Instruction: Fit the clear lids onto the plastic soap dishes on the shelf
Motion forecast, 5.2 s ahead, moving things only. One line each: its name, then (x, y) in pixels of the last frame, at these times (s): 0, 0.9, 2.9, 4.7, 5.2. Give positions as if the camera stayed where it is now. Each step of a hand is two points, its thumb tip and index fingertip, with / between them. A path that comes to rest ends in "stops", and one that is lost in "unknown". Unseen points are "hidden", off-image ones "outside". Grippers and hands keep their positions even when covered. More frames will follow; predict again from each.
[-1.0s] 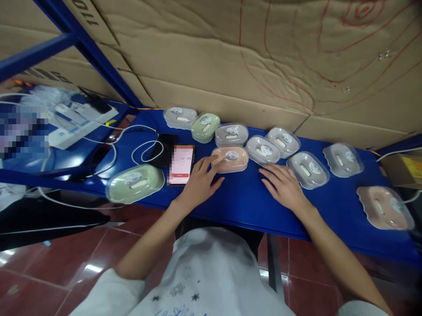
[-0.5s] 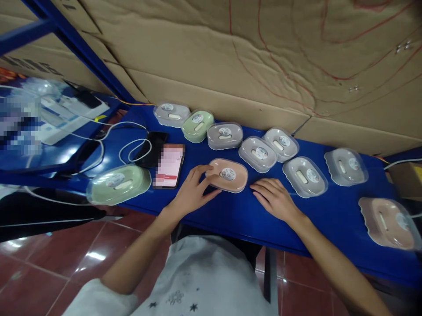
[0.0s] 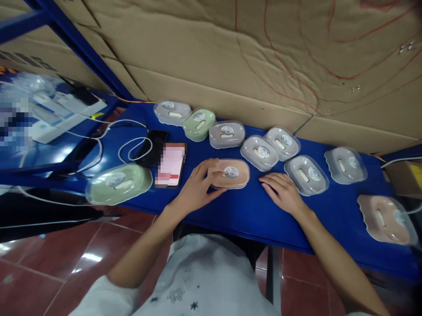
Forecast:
clear lid with sticker: (231, 172) (208, 155) stops
lavender soap dish tray: (259, 154) (259, 150) (253, 160) stops
clear lid with sticker: (260, 152) (258, 146) (261, 135) stops
clear lid with sticker: (227, 132) (227, 132) (232, 124) (237, 113) (237, 113)
lavender soap dish tray: (282, 144) (282, 144) (287, 143) (289, 139) (289, 139)
clear lid with sticker: (284, 141) (284, 141) (290, 136) (298, 135) (298, 135)
green soap dish tray: (200, 125) (200, 125) (200, 125) (212, 125) (205, 120)
clear lid with sticker: (200, 121) (200, 121) (200, 121) (211, 118) hidden
lavender soap dish tray: (306, 176) (306, 176) (306, 176) (301, 185) (297, 169)
clear lid with sticker: (309, 174) (309, 174) (309, 174) (303, 183) (303, 167)
left hand: (224, 187)/(223, 174) (228, 185)/(234, 175) (230, 134)/(233, 131) (208, 130)/(210, 132) (210, 132)/(213, 122)
right hand: (265, 185)/(258, 180) (265, 164)/(257, 156) (287, 144)/(284, 135) (302, 194)/(302, 176) (300, 177)/(311, 159)

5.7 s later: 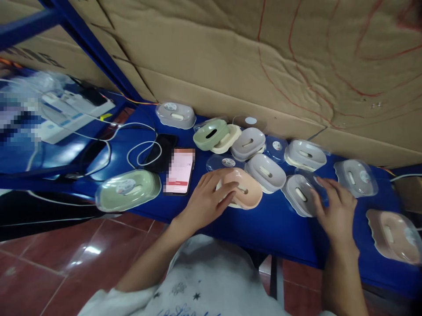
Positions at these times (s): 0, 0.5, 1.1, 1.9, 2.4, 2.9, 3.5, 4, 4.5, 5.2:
lavender soap dish tray: (301, 194) (302, 194) (301, 169) (298, 166) stops
lavender soap dish tray: (176, 116) (176, 116) (189, 124) (194, 124) (208, 120) (225, 139) stops
clear lid with sticker: (175, 112) (175, 112) (186, 120) (192, 118) (194, 115) (197, 113) stops
peach soap dish tray: (393, 236) (393, 236) (393, 236) (393, 236) (393, 236) (340, 203) (273, 160) (266, 158) (270, 156) (277, 155)
clear lid with sticker: (399, 235) (399, 235) (399, 235) (399, 235) (399, 235) (337, 195) (275, 154) (287, 144) stops
cream soap dish base: hidden hidden hidden hidden hidden hidden hidden hidden (275, 172) (266, 161)
lavender soap dish tray: (355, 178) (355, 178) (355, 178) (355, 178) (355, 178) (355, 178) (355, 178) (355, 178) (353, 183) (347, 191)
clear lid with sticker: (359, 176) (359, 176) (359, 176) (359, 176) (359, 176) (359, 176) (359, 176) (359, 176) (346, 167) (320, 149)
left hand: (232, 192)/(240, 186) (191, 149)/(195, 137) (186, 117)/(186, 109) (188, 130)/(195, 125) (200, 125)/(209, 121) (215, 136)/(226, 132) (244, 185)/(256, 174) (248, 177)/(264, 166) (258, 165)/(268, 161) (262, 161)/(272, 158)
right hand: (312, 194)/(315, 180) (299, 208)/(301, 196) (298, 190)/(295, 176) (302, 184)/(297, 173) (325, 184)/(333, 169) unknown

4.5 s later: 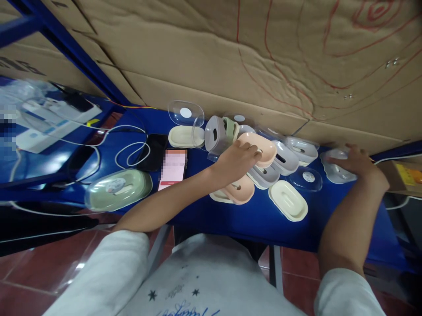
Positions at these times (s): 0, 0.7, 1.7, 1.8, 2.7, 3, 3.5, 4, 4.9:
peach soap dish tray: (239, 189) (239, 189) (239, 189) (239, 189) (239, 189) (225, 189) (225, 208) (226, 205) (221, 203)
clear lid with sticker: (204, 166) (204, 166) (204, 166) (204, 166) (204, 166) (204, 166) (204, 166) (200, 170) (207, 188)
cream soap dish base: (218, 196) (218, 196) (218, 196) (215, 194) (218, 197) (223, 207) hidden hidden hidden
peach soap dish tray: (257, 149) (263, 148) (247, 160) (247, 160) (237, 171) (229, 183) (229, 183) (229, 183) (248, 182)
cream soap dish base: (264, 164) (256, 154) stops
lavender soap dish tray: (333, 169) (327, 175) (332, 168) (329, 168) (260, 135) stops
clear lid with sticker: (325, 154) (300, 139) (269, 128) (269, 128) hidden hidden hidden hidden hidden
left hand: (247, 159)/(256, 155) (250, 155)/(260, 151) (207, 197)/(212, 186) (208, 193)/(210, 179) (218, 207)/(222, 190) (214, 216)/(216, 212) (216, 223)/(222, 213) (205, 190)/(211, 175) (202, 207)/(209, 197)

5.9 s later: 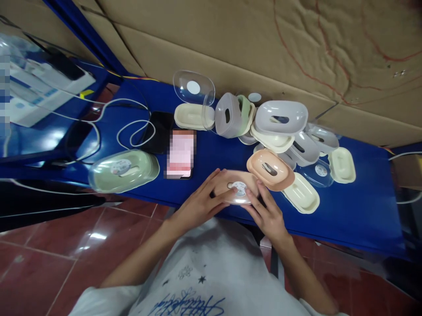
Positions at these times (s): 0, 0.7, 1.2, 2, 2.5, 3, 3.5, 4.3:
peach soap dish tray: (235, 188) (237, 194) (367, 209) (354, 201) stops
clear lid with sticker: (236, 189) (237, 196) (378, 212) (359, 203) stops
clear lid with sticker: (208, 113) (208, 113) (208, 113) (208, 113) (208, 113) (208, 113) (208, 113) (226, 163)
cream soap dish base: (302, 193) (302, 193) (302, 193) (302, 193) (299, 198) (256, 204) hidden hidden
lavender soap dish tray: (228, 116) (228, 116) (228, 116) (228, 116) (228, 116) (228, 116) (228, 116) (234, 159)
peach soap dish tray: (270, 169) (270, 169) (270, 169) (248, 184) (239, 177) (254, 188) (250, 185) (249, 188)
left hand: (224, 201)/(238, 190) (226, 210)/(236, 192) (250, 192)/(263, 184) (225, 202)/(230, 197) (229, 194)/(233, 188) (236, 200)/(244, 197) (226, 171)/(232, 162) (219, 176)/(233, 170)
right hand: (247, 206)/(248, 191) (247, 211)/(245, 195) (345, 223)/(389, 222) (250, 210)/(244, 194) (290, 214)/(288, 201) (256, 208)/(266, 192) (257, 204)/(253, 189) (253, 199)/(270, 179)

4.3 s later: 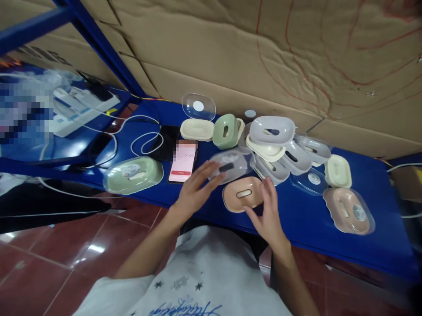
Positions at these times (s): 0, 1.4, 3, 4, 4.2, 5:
lavender soap dish tray: (270, 168) (270, 168) (270, 168) (267, 175) (267, 174) (266, 190)
clear lid with sticker: (221, 169) (245, 195) (383, 197) stops
lavender soap dish tray: (229, 166) (227, 167) (239, 189) (229, 163) stops
peach soap dish tray: (243, 194) (243, 196) (376, 196) (373, 194) stops
left hand: (215, 181)/(225, 174) (233, 214)/(242, 203) (226, 201)/(229, 195) (224, 179)/(229, 167) (240, 196)/(249, 186) (247, 201)/(260, 194)
right hand: (247, 205)/(260, 184) (258, 212)/(250, 197) (399, 217)/(413, 202) (271, 197)/(268, 186) (268, 195)/(264, 181) (264, 210)/(259, 198)

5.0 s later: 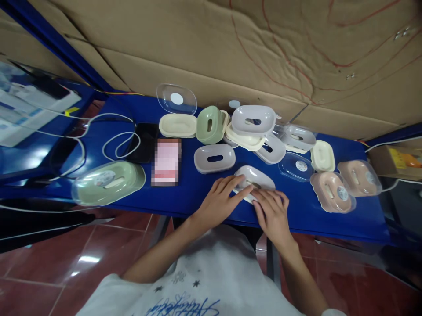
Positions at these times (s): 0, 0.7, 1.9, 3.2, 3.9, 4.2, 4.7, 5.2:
peach soap dish tray: (332, 191) (332, 191) (332, 191) (332, 191) (332, 191) (332, 191) (336, 200) (330, 201)
clear lid with sticker: (338, 192) (338, 192) (338, 192) (338, 192) (338, 192) (339, 197) (341, 203) (336, 202)
lavender soap dish tray: (255, 183) (234, 195) (238, 197) (344, 142) (340, 148) stops
lavender soap dish tray: (270, 149) (270, 149) (270, 149) (270, 149) (261, 178) (257, 183) (243, 182) (253, 179)
clear lid with sticker: (297, 167) (276, 188) (240, 197) (346, 141) (345, 147) stops
cream soap dish base: (322, 155) (322, 155) (322, 155) (322, 155) (317, 155) (313, 160) (298, 168) (255, 199)
left hand: (238, 196)/(250, 187) (221, 210)/(230, 202) (226, 210)/(232, 182) (247, 189)/(261, 178) (255, 199)/(272, 196) (246, 196)/(252, 194) (233, 201)/(242, 199) (242, 196)/(249, 193)
right hand: (255, 203)/(249, 191) (269, 199)/(275, 181) (243, 215)/(235, 195) (336, 141)/(361, 138) (309, 156)/(320, 154) (302, 166)/(302, 162) (289, 180)/(289, 176) (278, 202)/(276, 184)

